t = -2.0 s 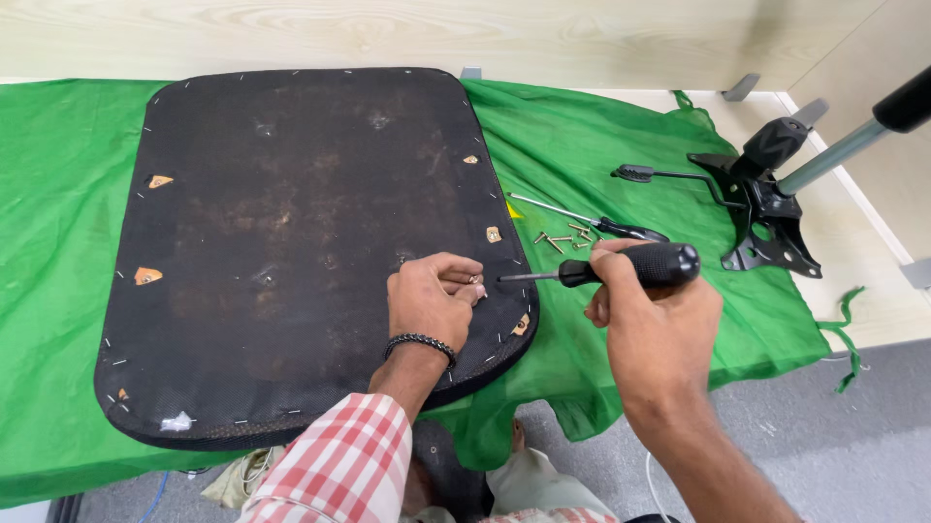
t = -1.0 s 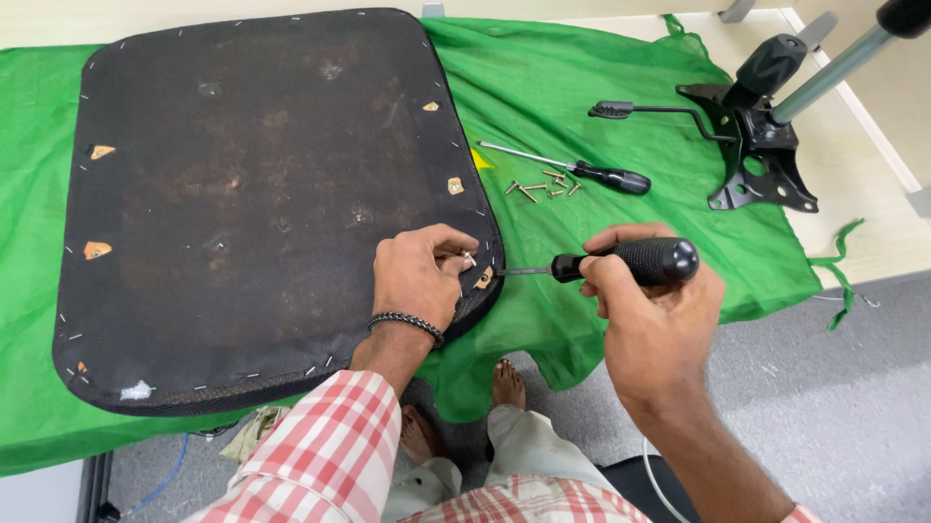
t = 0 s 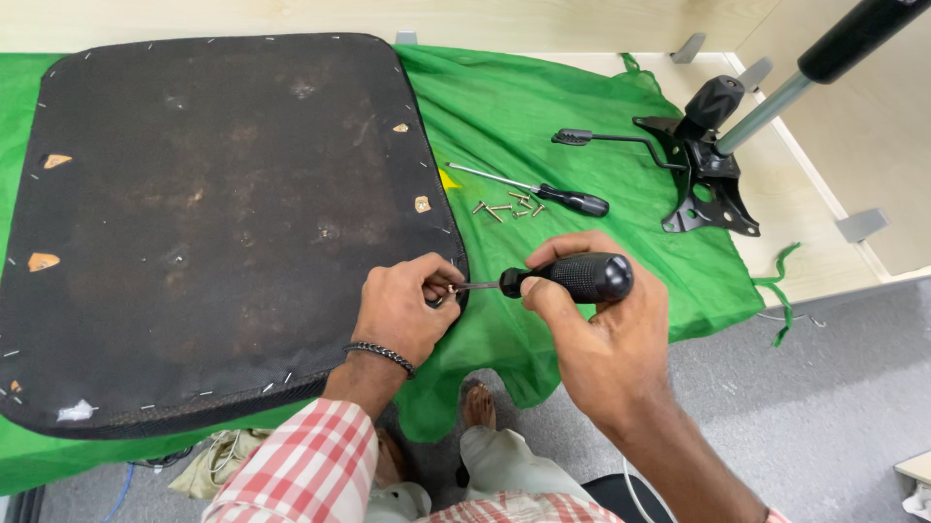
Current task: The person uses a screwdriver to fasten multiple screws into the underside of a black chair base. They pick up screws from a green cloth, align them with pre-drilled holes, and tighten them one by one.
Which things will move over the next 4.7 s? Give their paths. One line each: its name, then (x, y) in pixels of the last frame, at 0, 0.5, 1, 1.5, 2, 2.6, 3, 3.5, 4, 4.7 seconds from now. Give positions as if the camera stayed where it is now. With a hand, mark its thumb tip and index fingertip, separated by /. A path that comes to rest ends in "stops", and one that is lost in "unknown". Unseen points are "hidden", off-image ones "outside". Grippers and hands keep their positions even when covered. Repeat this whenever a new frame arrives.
large black-handled screwdriver: (556, 280) (545, 255) (531, 237) (517, 211) (511, 208) (490, 192) (474, 212) (483, 192) (475, 210) (478, 232)
right hand: (532, 288)/(538, 269) (519, 255)/(529, 256) (491, 217)/(541, 250) (471, 210)/(488, 185) (468, 243)/(476, 220) (454, 237)/(453, 197) (447, 259)/(460, 227) (465, 253)/(442, 212) (450, 257)/(457, 208) (459, 269)/(446, 245)

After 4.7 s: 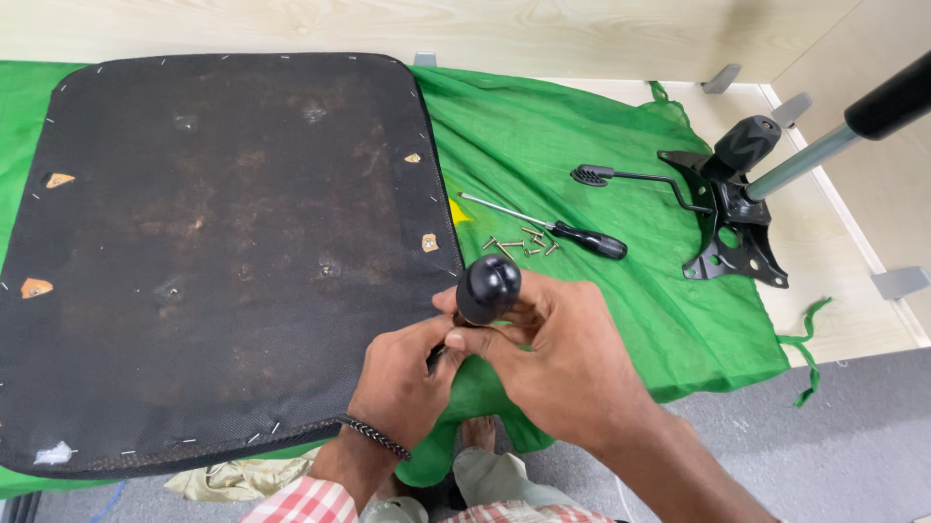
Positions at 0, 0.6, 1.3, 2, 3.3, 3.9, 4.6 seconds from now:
large black-handled screwdriver: (480, 299) (478, 286) (496, 291) (485, 293) (509, 285) (485, 281) (479, 275)
right hand: (457, 339)/(445, 310) (451, 334)/(436, 300) (459, 341)/(455, 314) (451, 337)/(438, 312) (458, 325)/(444, 270) (449, 333)/(448, 298) (453, 331)/(438, 300)

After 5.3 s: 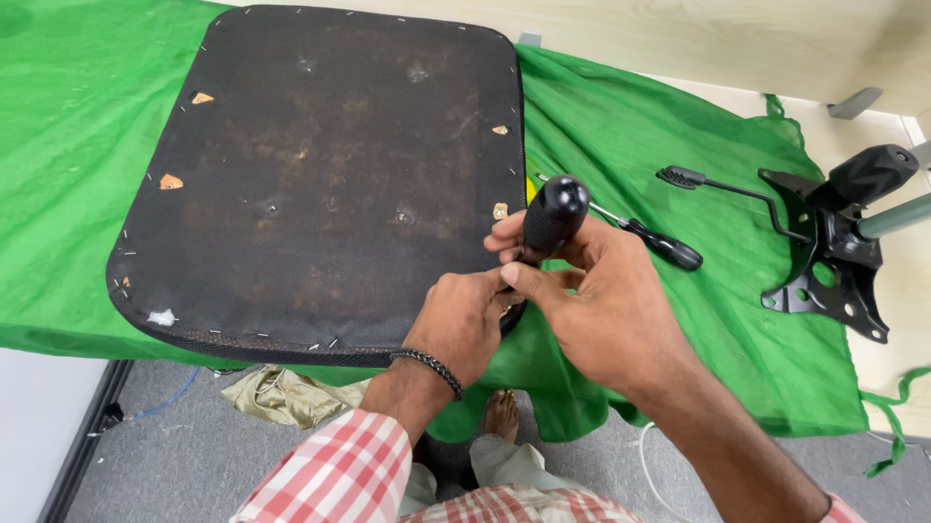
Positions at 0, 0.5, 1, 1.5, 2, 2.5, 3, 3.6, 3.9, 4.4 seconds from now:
large black-handled screwdriver: (547, 228) (546, 264) (555, 255) (540, 239) (548, 230) (565, 233) (521, 231) (549, 253) (568, 234) (574, 247)
left hand: (500, 289)/(519, 281) (512, 295)/(529, 285) (522, 298)/(517, 293) (508, 291)/(519, 285) (514, 292)/(516, 294) (521, 292)/(517, 294) (516, 293)/(514, 289) (526, 300)/(531, 291) (520, 294)/(532, 287) (521, 292)/(528, 284)
right hand: (513, 276)/(503, 242) (495, 293)/(535, 274) (515, 290)/(526, 263) (524, 286)/(509, 254) (529, 279)/(513, 249) (523, 273)/(512, 236) (527, 281)/(522, 247) (516, 292)/(533, 274) (529, 277)/(517, 241) (521, 282)/(544, 265)

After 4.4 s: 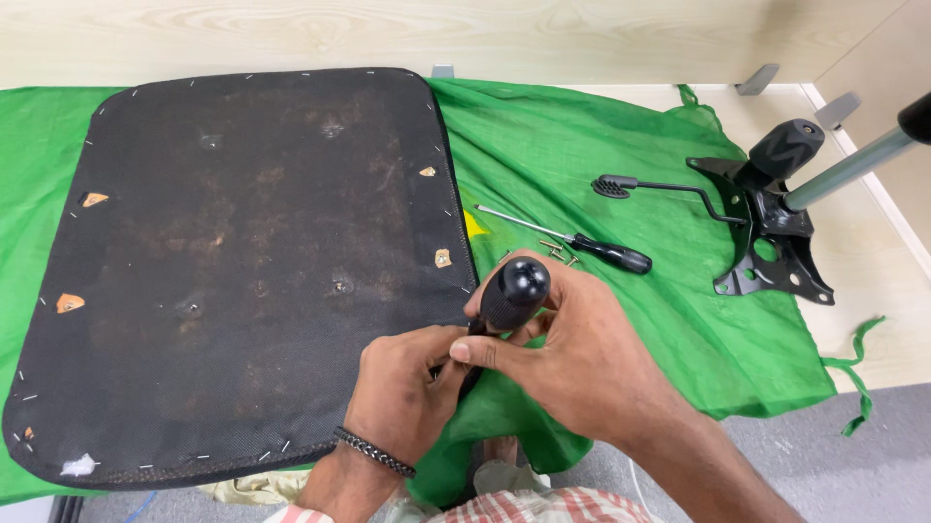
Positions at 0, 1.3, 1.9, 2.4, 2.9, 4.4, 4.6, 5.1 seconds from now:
large black-handled screwdriver: (506, 304) (478, 321) (463, 296) (487, 300) (476, 295) (475, 308) (477, 294) (487, 300)
right hand: (460, 351)/(481, 327) (445, 364)/(488, 340) (460, 348)/(457, 321) (462, 351)/(457, 322) (472, 345)/(446, 302) (437, 363)/(460, 326) (452, 353)/(440, 314) (461, 352)/(460, 311)

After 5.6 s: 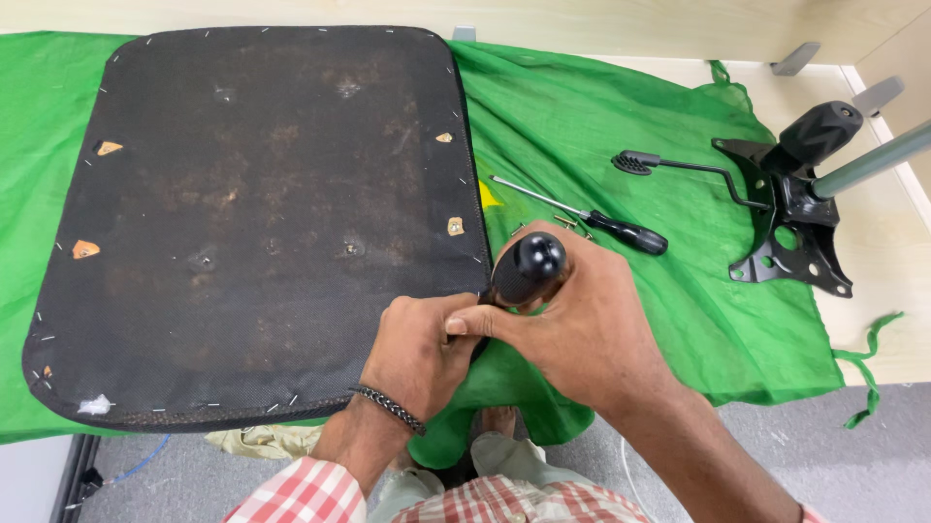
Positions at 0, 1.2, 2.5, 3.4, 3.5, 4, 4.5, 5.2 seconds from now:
large black-handled screwdriver: (519, 278) (495, 274) (506, 267) (506, 277) (506, 269) (513, 281) (507, 264) (497, 272)
left hand: (481, 321)/(473, 323) (472, 318)/(479, 311) (480, 309)/(480, 308) (471, 315)/(495, 300) (473, 317)/(493, 301) (474, 315)/(494, 297) (489, 315)/(482, 309) (479, 316)/(488, 311)
right hand: (470, 325)/(513, 301) (459, 318)/(500, 291) (470, 305)/(514, 277) (476, 313)/(475, 242) (479, 307)/(468, 254) (465, 318)/(490, 275) (478, 305)/(522, 271) (487, 311)/(493, 268)

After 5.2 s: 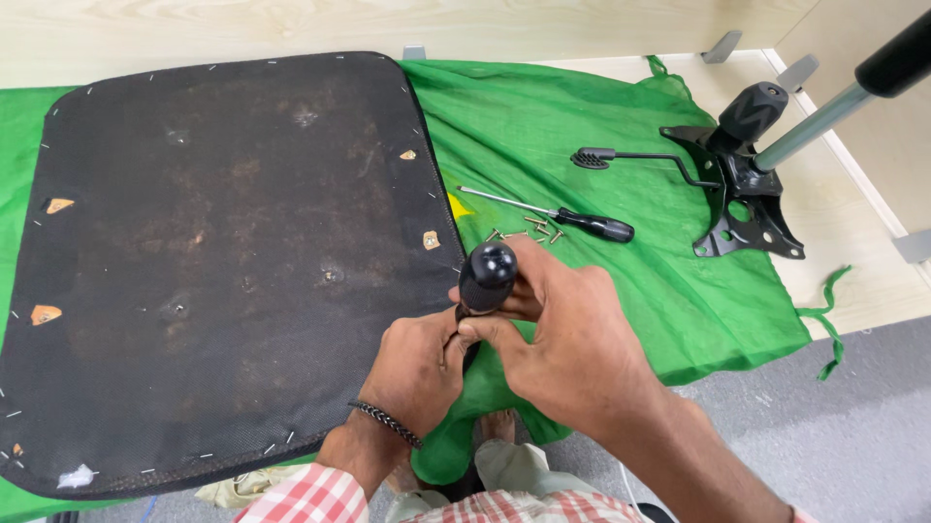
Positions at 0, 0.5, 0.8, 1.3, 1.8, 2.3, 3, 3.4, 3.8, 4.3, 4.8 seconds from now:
large black-handled screwdriver: (483, 286) (483, 296) (490, 312) (467, 310) (480, 307) (484, 320) (476, 318) (476, 311) (487, 320) (470, 322) hidden
left hand: (468, 330)/(475, 325) (457, 338)/(465, 333) (470, 343)/(460, 341) (457, 341)/(459, 338) (452, 343)/(459, 334) (466, 347)/(459, 338) (469, 344)/(461, 338) (461, 345)/(464, 333) stops
right hand: (477, 325)/(479, 283) (451, 332)/(487, 266) (487, 350)/(462, 282) (448, 344)/(497, 301) (487, 357)/(515, 298) (471, 345)/(528, 308) (492, 348)/(516, 293) (474, 333)/(537, 313) (496, 354)/(517, 281) (482, 340)/(545, 321) (441, 294)/(504, 296)

